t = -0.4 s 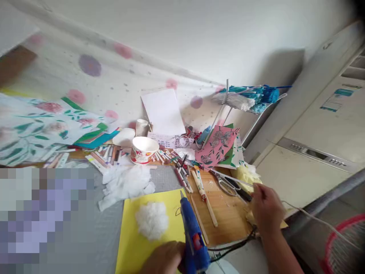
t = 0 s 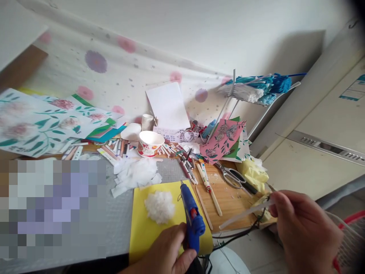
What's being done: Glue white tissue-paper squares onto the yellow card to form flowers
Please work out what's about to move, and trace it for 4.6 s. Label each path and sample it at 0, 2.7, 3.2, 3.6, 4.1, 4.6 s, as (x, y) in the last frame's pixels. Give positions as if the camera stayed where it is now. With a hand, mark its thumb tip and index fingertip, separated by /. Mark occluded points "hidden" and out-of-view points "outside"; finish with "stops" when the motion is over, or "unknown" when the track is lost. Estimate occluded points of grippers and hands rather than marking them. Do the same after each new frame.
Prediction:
blue hot glue gun: (192, 217) (198, 214) (200, 216) (205, 217) (210, 216) (204, 218)
long translucent glue stick: (246, 213) hidden hidden (235, 257) (256, 246) (249, 248)
left hand: (191, 251)/(192, 240) (198, 257)/(195, 248) (198, 258)/(196, 250) (201, 261)/(198, 252) (198, 264)/(198, 255) (195, 263)/(196, 260)

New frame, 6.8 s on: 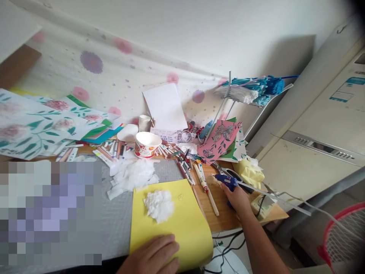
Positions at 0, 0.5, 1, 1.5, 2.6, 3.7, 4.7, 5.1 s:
long translucent glue stick: (273, 197) (257, 199) stops
flat wooden craft stick: (198, 200) (198, 200) (198, 200) (208, 222) (181, 191) (184, 185) (179, 190) (188, 185)
yellow card: (170, 221) (170, 221) (167, 226) (166, 220) (148, 238) stops
left hand: (174, 266)/(180, 265) (148, 273)/(164, 262) (135, 272)/(151, 257) (130, 257)/(142, 242) (137, 194)/(140, 193) (161, 202)/(163, 205) (162, 201)/(164, 203) (138, 182)/(140, 181)
right hand: (223, 183)/(227, 188) (203, 212)/(202, 211) (206, 209)/(199, 205) (205, 230)/(201, 223) (186, 189)/(179, 187) (181, 182)/(180, 190) (176, 184)/(177, 193) (186, 181)/(183, 189)

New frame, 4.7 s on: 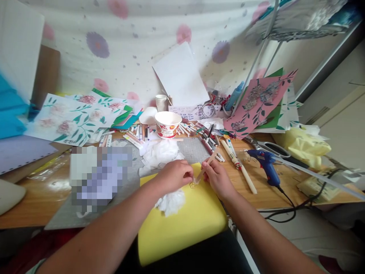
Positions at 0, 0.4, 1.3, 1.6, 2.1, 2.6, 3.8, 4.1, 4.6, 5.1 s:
flat wooden craft stick: (206, 167) (215, 162) (212, 164) (212, 165) (207, 167) (210, 165) (212, 163) (209, 165) (218, 164) (218, 165)
white tissue-paper square: hidden hidden (191, 177) (194, 180) (197, 181) (196, 183) (195, 182) hidden hidden hidden
left hand: (189, 177)/(191, 179) (163, 160)/(165, 159) (184, 173)/(185, 176) (185, 180)/(188, 184) (190, 181)/(191, 184) (190, 179)/(192, 183) (175, 162)/(179, 165) (181, 179)/(185, 182) (182, 174)/(185, 178) (184, 180)/(188, 185)
right hand: (201, 161)/(204, 169) (212, 157)/(210, 165) (206, 162)/(205, 168) (210, 161)/(207, 168) (200, 167)/(202, 175) (207, 161)/(206, 169) (207, 161)/(204, 167) (204, 162)/(203, 170) (214, 162)/(209, 168) (215, 164)/(209, 168)

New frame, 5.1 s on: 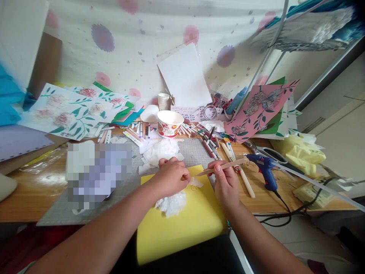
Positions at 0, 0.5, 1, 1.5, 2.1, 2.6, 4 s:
flat wooden craft stick: (220, 167) (207, 167) (207, 165) (207, 163) (211, 166) (208, 166) (214, 166)
left hand: (183, 180)/(187, 185) (186, 181)/(189, 188) (187, 178)/(189, 183) (193, 186)/(192, 189) (190, 180)/(191, 186) (166, 155)/(174, 159) (187, 186)/(190, 191)
right hand: (216, 166)/(210, 170) (200, 167)/(199, 175) (200, 165)/(200, 173) (199, 164)/(200, 172) (208, 162)/(205, 170) (204, 164)/(201, 172) (211, 163)/(206, 170)

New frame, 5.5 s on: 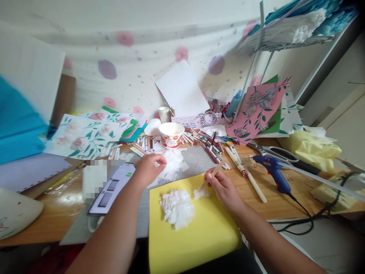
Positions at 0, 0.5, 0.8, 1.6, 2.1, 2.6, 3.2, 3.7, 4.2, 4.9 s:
flat wooden craft stick: (212, 175) (218, 173) (223, 167) (230, 208) (243, 209) (222, 216) (220, 227) (223, 224) (244, 210) (254, 208)
white tissue-paper square: hidden hidden hidden (200, 202) (202, 209) (201, 208) (202, 200) (201, 208) (201, 211) (207, 207)
left hand: (164, 165)/(167, 166) (168, 177)/(170, 179) (176, 172)/(177, 176) (194, 195)/(198, 199) (197, 196)/(198, 200) (195, 193)/(199, 198) (194, 194)/(206, 197) (191, 191)/(197, 196) (189, 209)/(199, 207) (197, 196)/(200, 200)
right hand: (207, 174)/(206, 181) (214, 170)/(211, 178) (220, 165)/(215, 171) (221, 205)/(215, 209) (237, 206)/(230, 209) (213, 208)/(206, 207) (211, 215)/(204, 214) (214, 214)/(206, 213) (234, 205)/(228, 209) (248, 203)/(239, 204)

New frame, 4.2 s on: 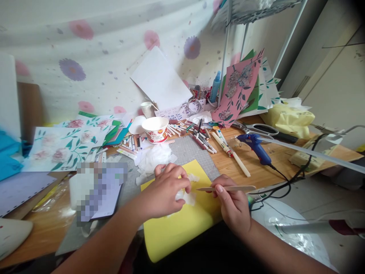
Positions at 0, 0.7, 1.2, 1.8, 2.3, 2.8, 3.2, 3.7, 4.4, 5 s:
flat wooden craft stick: (226, 189) (235, 185) (211, 202) (208, 204) (223, 193) (221, 193) (221, 193) (218, 185) (216, 188) (215, 189)
white tissue-paper square: (187, 198) (194, 193) (196, 185) (191, 182) (188, 183) hidden hidden hidden hidden hidden
white tissue-paper square: hidden hidden hidden hidden hidden hidden (150, 170) (160, 173) (161, 170) (184, 182)
left hand: (179, 198)/(188, 194) (187, 184)/(190, 188) (187, 182)/(191, 185) (180, 188)/(186, 192) (146, 167)/(151, 168) (149, 168)/(151, 170) (150, 163)/(151, 168) (158, 168)/(158, 170) (157, 166)/(157, 161) (179, 176)/(178, 174)
right hand: (217, 186)/(212, 191) (230, 182)/(222, 184) (202, 195)/(195, 196) (200, 197)/(193, 198) (213, 187)/(206, 189) (212, 191)/(206, 192) (211, 190)/(205, 191) (209, 183)/(204, 184) (207, 185)/(204, 193) (207, 185)/(203, 192)

